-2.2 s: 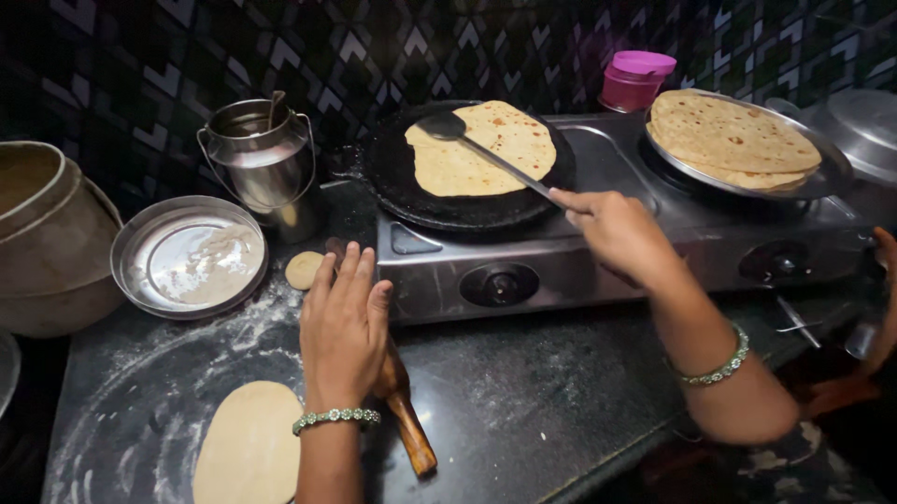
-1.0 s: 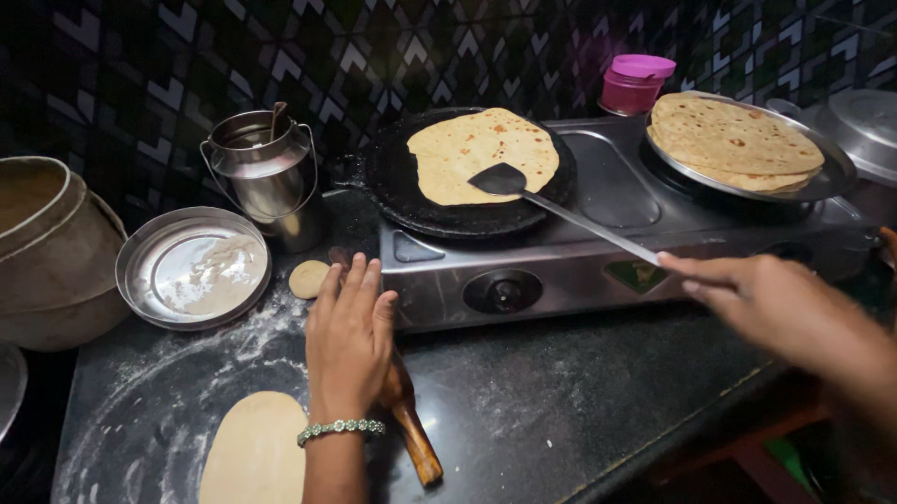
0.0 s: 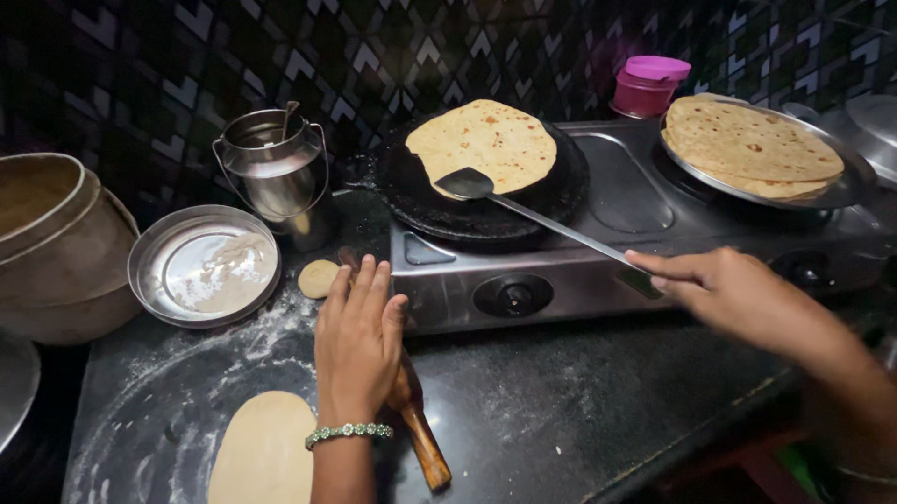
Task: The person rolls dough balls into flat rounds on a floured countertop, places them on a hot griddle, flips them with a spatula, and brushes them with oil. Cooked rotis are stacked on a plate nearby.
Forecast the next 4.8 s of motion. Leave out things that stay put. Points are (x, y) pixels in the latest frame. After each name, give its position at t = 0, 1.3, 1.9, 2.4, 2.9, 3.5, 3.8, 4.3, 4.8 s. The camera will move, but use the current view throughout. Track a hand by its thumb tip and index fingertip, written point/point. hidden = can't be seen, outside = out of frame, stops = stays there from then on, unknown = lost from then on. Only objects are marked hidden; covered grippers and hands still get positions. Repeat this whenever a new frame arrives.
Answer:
long metal spatula: (555, 227) (662, 190) (550, 157) (626, 202) (652, 190) (594, 77) (595, 129) (663, 179) (560, 190)
brown-spotted cooked roti: (482, 147) (486, 151) (473, 162) (474, 161) (477, 160) (515, 64) (486, 161) (463, 193) (462, 196)
left hand: (400, 297)/(384, 264) (397, 298)/(381, 267) (396, 301)/(380, 270) (400, 302)/(382, 270) (396, 302)/(380, 270) (382, 298)/(365, 265) stops
right hand: (659, 283)/(634, 256) (764, 259)/(755, 235) (628, 198)/(615, 178) (735, 257)/(711, 237) (750, 225)/(731, 207) (669, 135)/(655, 111) (690, 181)/(677, 159) (780, 228)/(766, 215) (649, 233)/(630, 212)

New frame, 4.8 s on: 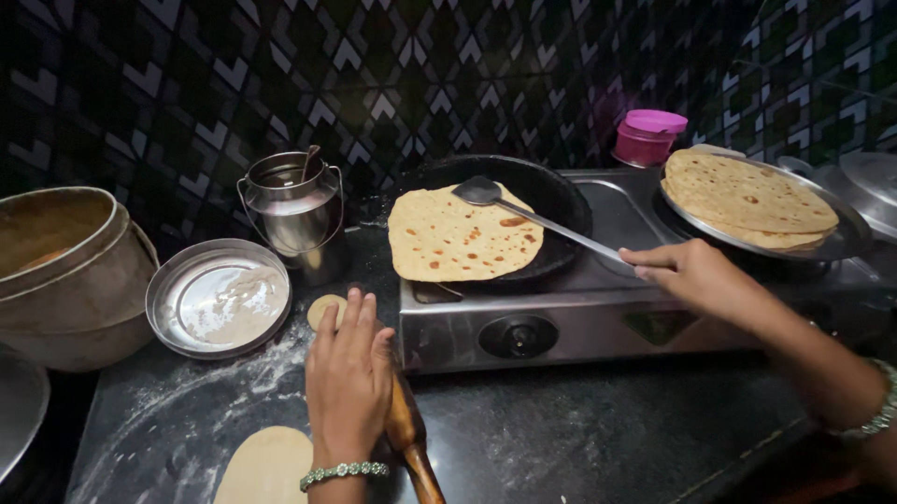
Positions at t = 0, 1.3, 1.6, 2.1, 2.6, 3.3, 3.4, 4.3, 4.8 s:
long metal spatula: (558, 228) (628, 239) (622, 218) (609, 214) (560, 253) (641, 262) (674, 267) (842, 131) (816, 203)
brown-spotted cooked roti: (465, 232) (468, 229) (471, 228) (513, 204) (513, 199) (495, 195) (497, 195) (720, 101) (748, 177)
left hand: (385, 330)/(368, 294) (388, 328)/(370, 291) (386, 330)/(367, 293) (386, 328)/(367, 293) (393, 330)/(374, 294) (397, 332)/(380, 297) (397, 331)/(380, 296) (529, 336)/(533, 295) (648, 347)/(632, 307)
right hand: (643, 273)/(625, 252) (745, 289)/(723, 276) (750, 280)/(729, 269) (704, 257)/(677, 240) (650, 305)/(627, 278) (747, 303)/(722, 288) (775, 298)/(750, 284) outside/(894, 173) outside/(894, 244)

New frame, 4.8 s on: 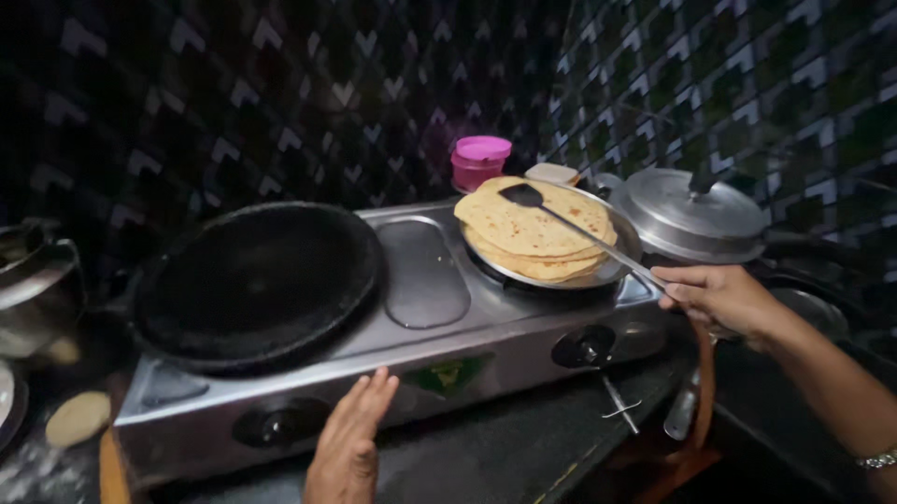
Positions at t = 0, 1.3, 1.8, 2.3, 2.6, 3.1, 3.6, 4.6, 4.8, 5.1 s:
wooden rolling pin: (114, 476) (114, 476) (114, 476) (114, 476) (114, 476) (114, 476) (114, 476) outside outside outside
left hand: (362, 444)/(387, 380) outside outside outside outside outside outside outside outside outside
right hand: (669, 289)/(657, 274) outside outside outside outside outside outside outside (17, 497)/(29, 446) outside/(34, 480)

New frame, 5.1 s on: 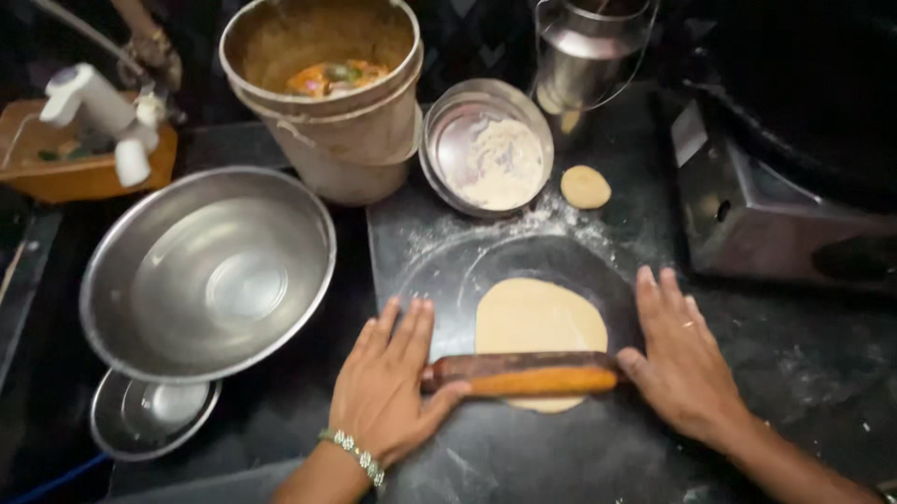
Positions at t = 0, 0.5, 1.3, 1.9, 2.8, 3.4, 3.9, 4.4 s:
flat raw dough round: (541, 343) (541, 343) (541, 343) (591, 342) (557, 412) (547, 382) stops
wooden rolling pin: (526, 375) (544, 400) (543, 403) outside outside (537, 346) (524, 303) (530, 307)
left hand: (471, 350)/(425, 267) (492, 410)/(437, 315) (492, 457)/(463, 394) outside outside (499, 324)/(462, 238) (466, 268)/(424, 203) (472, 289)/(448, 219)
right hand: (608, 317)/(640, 239) (634, 358)/(664, 272) (627, 351)/(628, 289) (632, 266)/(609, 252) (563, 395)/(536, 346) (644, 279)/(686, 216) (615, 239)/(662, 180) (610, 249)/(660, 181)

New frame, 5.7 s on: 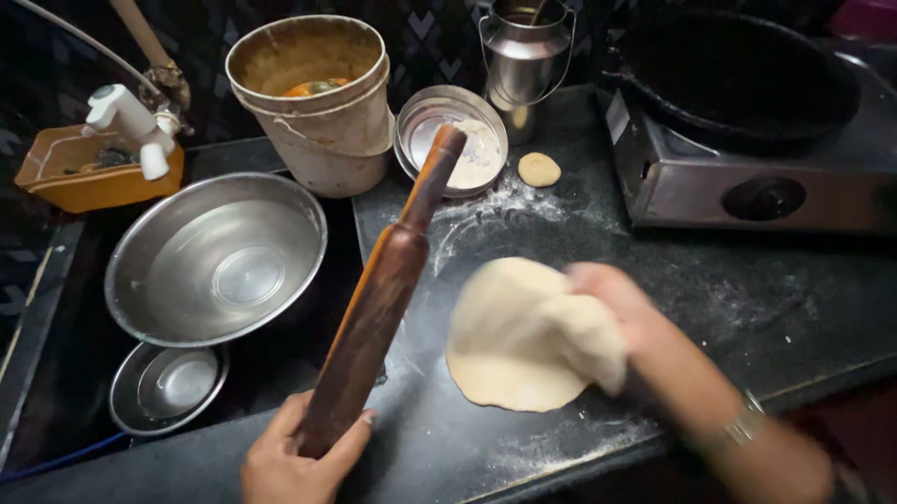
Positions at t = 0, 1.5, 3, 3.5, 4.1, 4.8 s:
flat raw dough round: (530, 335) (515, 308) (515, 308) (515, 308) (522, 308) (721, 256)
wooden rolling pin: (367, 333) (544, 335) (501, 331) (513, 353) (380, 339) (407, 321)
left hand: (367, 420)/(341, 389) (466, 363)/(454, 330) (435, 324)/(402, 262) (460, 367)/(427, 298) (375, 424)/(347, 384) (405, 426)/(374, 384)
right hand: (576, 285)/(543, 300) (664, 318)/(661, 280) (569, 299)/(592, 227) (597, 313)/(618, 247) (536, 257)/(527, 245) (719, 219)/(674, 229)

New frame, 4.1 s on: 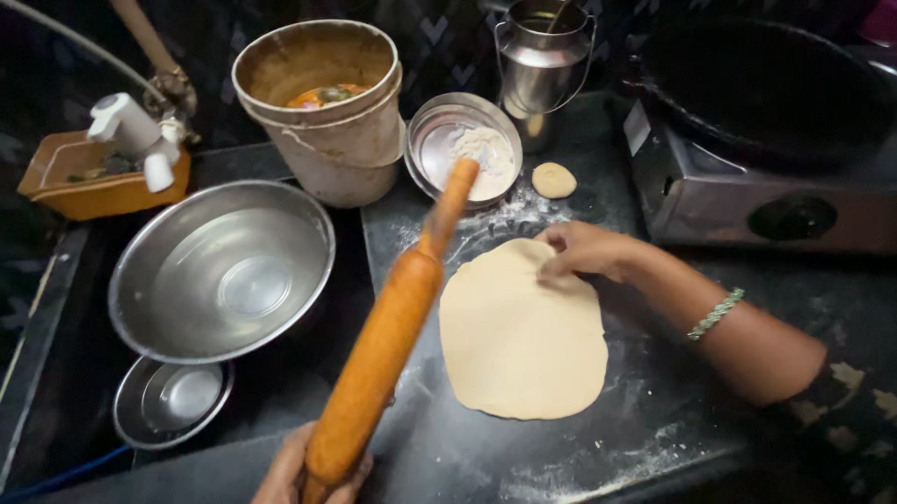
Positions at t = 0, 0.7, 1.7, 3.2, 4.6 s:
flat raw dough round: (523, 329) (730, 283) (529, 332) stops
wooden rolling pin: (376, 361) (403, 345) (512, 345) (511, 321) (546, 373)
left hand: (370, 452)/(341, 409) (400, 457)/(369, 410) (429, 389)/(428, 330) (449, 329)/(406, 262) (487, 370)/(435, 308)
right hand: (537, 276)/(527, 263) (727, 244)/(679, 251) (659, 283)/(646, 237) (583, 282)/(607, 220) (637, 373)/(662, 310)

